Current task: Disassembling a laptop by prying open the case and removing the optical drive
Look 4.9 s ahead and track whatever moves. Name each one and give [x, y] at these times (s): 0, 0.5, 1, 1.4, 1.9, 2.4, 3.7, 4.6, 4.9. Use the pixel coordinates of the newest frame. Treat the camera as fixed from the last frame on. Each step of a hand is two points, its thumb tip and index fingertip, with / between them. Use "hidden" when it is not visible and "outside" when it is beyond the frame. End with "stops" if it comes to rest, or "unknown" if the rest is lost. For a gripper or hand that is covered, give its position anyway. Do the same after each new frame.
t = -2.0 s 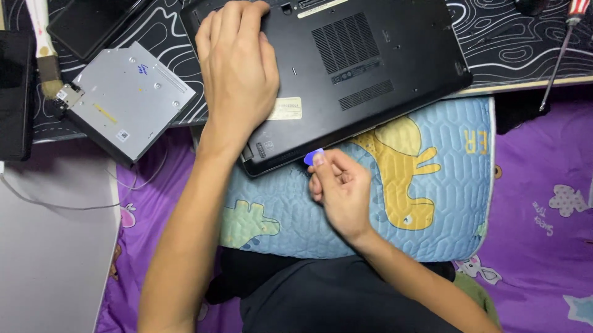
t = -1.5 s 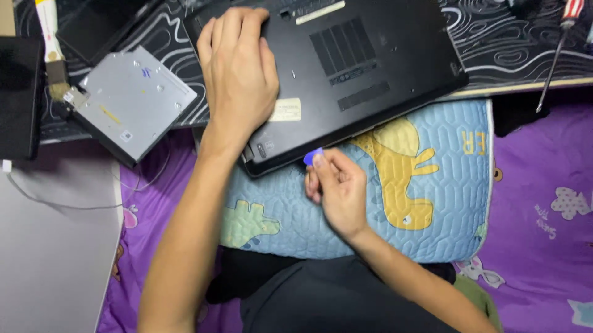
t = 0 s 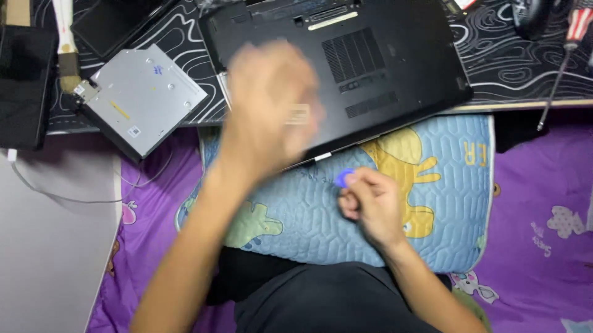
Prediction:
blue plastic pry pick: [345, 179] [357, 176] [355, 173] [331, 166] [319, 162] [316, 163] hidden [257, 200] [268, 125]
left hand: [312, 102]/[309, 76] [332, 165]/[334, 164] [180, 130]/[181, 122] [203, 125]/[187, 102] [262, 151]/[241, 113] [259, 158]/[260, 150] [252, 168]/[255, 163] [281, 164]/[289, 174] [276, 160]/[281, 174]
right hand: [345, 176]/[347, 192] [359, 173]/[354, 188] [356, 170]/[355, 186] [333, 165]/[330, 183] [324, 160]/[323, 178] [320, 159]/[319, 180] [252, 187]/[271, 176] [255, 197]/[278, 190] [243, 193]/[270, 185]

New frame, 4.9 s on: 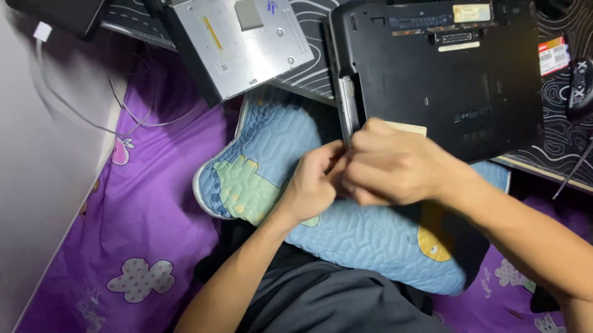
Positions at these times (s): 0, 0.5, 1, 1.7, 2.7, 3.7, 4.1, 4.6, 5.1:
black laptop: [437, 83] [435, 91] [429, 97] [438, 92] [436, 92] [440, 83] [440, 86] stops
blue plastic pry pick: [378, 117] [430, 4] [480, 8] [408, 6] [402, 6] [405, 6] [409, 10] [405, 11] [405, 13]
left hand: [352, 152]/[352, 168] [358, 132]/[345, 158] [349, 114]/[336, 142] [353, 107]/[333, 141] [345, 157]/[359, 155] [351, 165]/[366, 143] [347, 156]/[323, 167] [351, 156]/[338, 169] [328, 157]/[315, 178]
right hand: [346, 179]/[363, 179] outside/[454, 25] outside/[489, 25] outside/[424, 20] outside/[407, 21] outside/[413, 20] outside/[423, 24] stops

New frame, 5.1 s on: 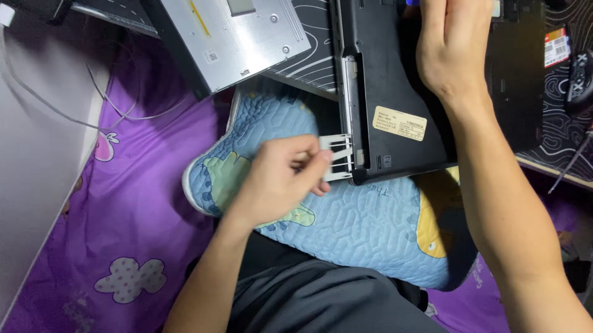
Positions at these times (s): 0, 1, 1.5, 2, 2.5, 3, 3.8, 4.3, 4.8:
black laptop: [441, 81] [440, 82] [437, 80] [439, 78] [443, 82] [441, 78] [446, 76] [455, 84] [469, 97]
blue plastic pry pick: [412, 2] hidden hidden hidden [374, 123] [370, 130] [363, 142] [389, 194] [357, 195]
white slotted ExpressCard blank: [335, 157] [336, 160] [340, 158] [351, 155] hidden hidden hidden hidden hidden
left hand: [329, 156]/[316, 178] [331, 161]/[317, 183] [340, 158]/[327, 178] [357, 147]/[386, 149] [363, 146]/[354, 157] [361, 160]/[357, 159] [350, 146]/[352, 157] [369, 189]/[366, 168] [354, 191]/[354, 171]
right hand: outside/[427, 14] outside/[417, 18] outside/[424, 17] outside/[433, 13] [389, 113]/[380, 114] [367, 151]/[367, 140] [370, 144]/[376, 138] [400, 189]/[395, 192] [364, 189]/[356, 198]

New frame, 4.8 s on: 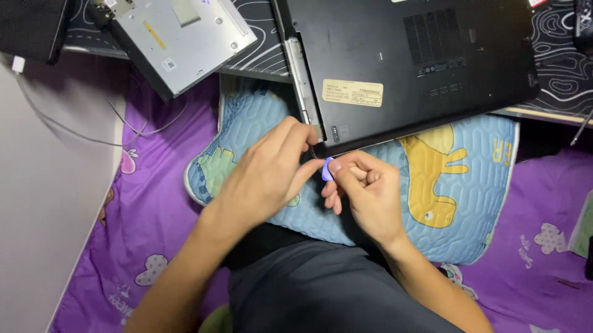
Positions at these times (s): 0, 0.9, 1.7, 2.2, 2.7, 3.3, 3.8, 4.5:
black laptop: [408, 51] [421, 40] [432, 43] [431, 43] [433, 46] [439, 50] [434, 51] [471, 43]
blue plastic pry pick: [328, 169] [355, 161] [381, 138] [380, 139] [421, 128] [449, 118] [494, 99] [562, 87]
left hand: [320, 165]/[312, 145] [348, 157]/[341, 137] outside outside outside [406, 1]/outside [403, 6]/outside [525, 82]/[560, 32]
right hand: [334, 163]/[328, 172] [361, 152]/[354, 160] [388, 130]/[379, 146] [388, 134]/[376, 143] [432, 118]/[422, 125] [461, 109]/[445, 115] [510, 86]/[489, 101] [578, 79]/[559, 82]

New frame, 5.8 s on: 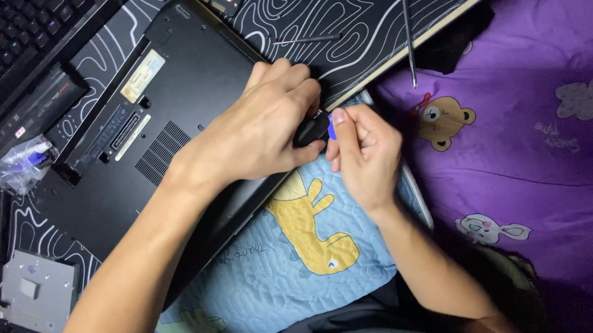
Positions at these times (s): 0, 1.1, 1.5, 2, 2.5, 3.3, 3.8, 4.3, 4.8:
black laptop: [181, 153] [161, 156] [186, 156] [181, 159] [181, 156] [177, 156] [172, 166] [168, 178] [162, 193]
blue plastic pry pick: [333, 127] [287, 174] [286, 174] [279, 179] [278, 174] [239, 212] [218, 232] [236, 254] [264, 212]
left hand: [324, 146]/[307, 120] [260, 96]/[252, 78] [125, 131]/[71, 102] [126, 136]/[76, 105] [127, 130]/[69, 102] [126, 123]/[68, 98] unknown
right hand: [339, 113]/[334, 139] [295, 171]/[287, 188] [291, 172]/[288, 190] [282, 174]/[286, 192] [282, 175]/[278, 189] [250, 205]/[248, 216] [218, 234]/[227, 247] [237, 258]/[240, 269] [264, 211]/[270, 228]

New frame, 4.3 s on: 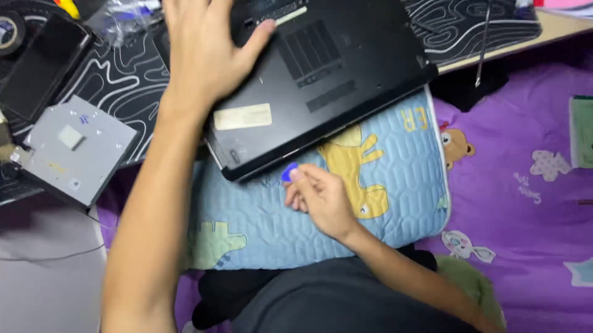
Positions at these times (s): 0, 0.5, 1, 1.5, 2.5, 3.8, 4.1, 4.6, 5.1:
black laptop: [291, 66] [296, 68] [302, 63] [296, 61] [292, 61] [229, 72] [235, 72] [238, 66] [228, 75]
blue plastic pry pick: [289, 172] [333, 138] [325, 135] [280, 145] [228, 167] [233, 167] [224, 168] [224, 166] [215, 158]
right hand: [291, 174]/[284, 188] [335, 136]/[332, 154] [326, 132]/[323, 149] [288, 142]/[278, 154] [235, 159]/[227, 177] [170, 160]/[207, 145] [160, 158]/[202, 140] [159, 157]/[203, 142] [159, 138]/[201, 127]

